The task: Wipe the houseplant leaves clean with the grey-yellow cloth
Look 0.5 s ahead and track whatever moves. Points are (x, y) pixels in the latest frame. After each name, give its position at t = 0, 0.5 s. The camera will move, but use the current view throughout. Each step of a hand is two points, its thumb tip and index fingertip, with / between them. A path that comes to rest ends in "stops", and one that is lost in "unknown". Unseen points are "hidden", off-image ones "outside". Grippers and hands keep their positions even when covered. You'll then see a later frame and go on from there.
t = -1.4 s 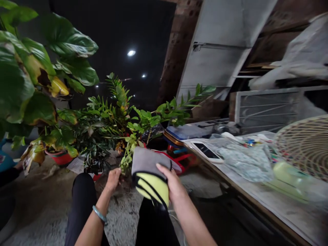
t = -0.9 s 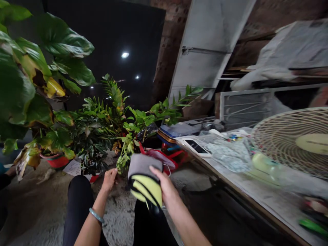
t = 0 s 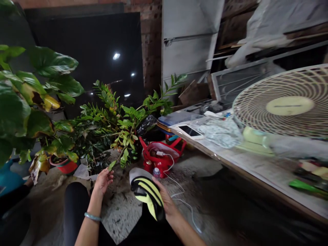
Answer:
grey-yellow cloth: (146, 191) (123, 182)
left hand: (110, 170)/(110, 168) (100, 167)/(98, 166)
right hand: (148, 178)/(144, 180) (126, 173)/(125, 174)

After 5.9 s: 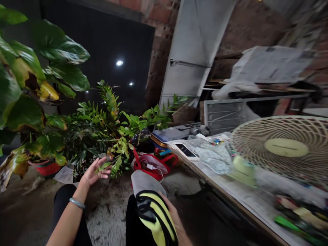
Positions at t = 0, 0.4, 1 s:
grey-yellow cloth: (152, 206) (155, 216) (139, 205)
left hand: (101, 158)/(108, 158) (122, 152)/(120, 153) (110, 171)/(107, 173)
right hand: (151, 193)/(149, 197) (158, 200)/(158, 205) (139, 183)/(138, 182)

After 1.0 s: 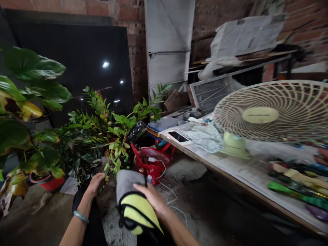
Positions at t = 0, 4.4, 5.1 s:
grey-yellow cloth: (135, 202) (147, 177) (151, 175)
left hand: (107, 174)/(106, 177) (109, 170)/(112, 164) (110, 171)/(113, 163)
right hand: (132, 180)/(132, 179) (146, 161)/(144, 161) (150, 159)/(145, 161)

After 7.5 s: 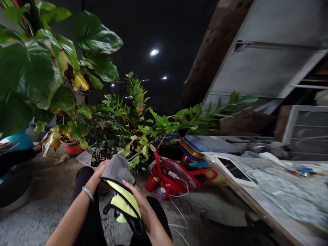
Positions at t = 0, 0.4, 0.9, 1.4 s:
grey-yellow cloth: (121, 187) (129, 180) (125, 182) (121, 183)
left hand: (114, 161)/(113, 163) (102, 159)/(103, 159) (115, 184)/(117, 176) (113, 193)/(116, 181)
right hand: (122, 178)/(120, 178) (126, 184)/(129, 178) (124, 181)/(124, 174) (119, 182)/(120, 170)

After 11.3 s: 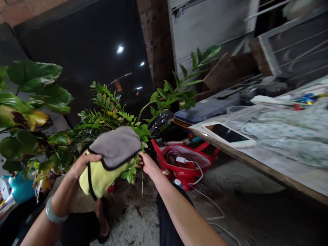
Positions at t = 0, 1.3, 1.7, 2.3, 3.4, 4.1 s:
grey-yellow cloth: (109, 159) (112, 152) (85, 146) hidden (84, 143) (102, 176)
left hand: (103, 158)/(107, 151) (107, 161)/(109, 155) (79, 161)/(83, 154) unknown

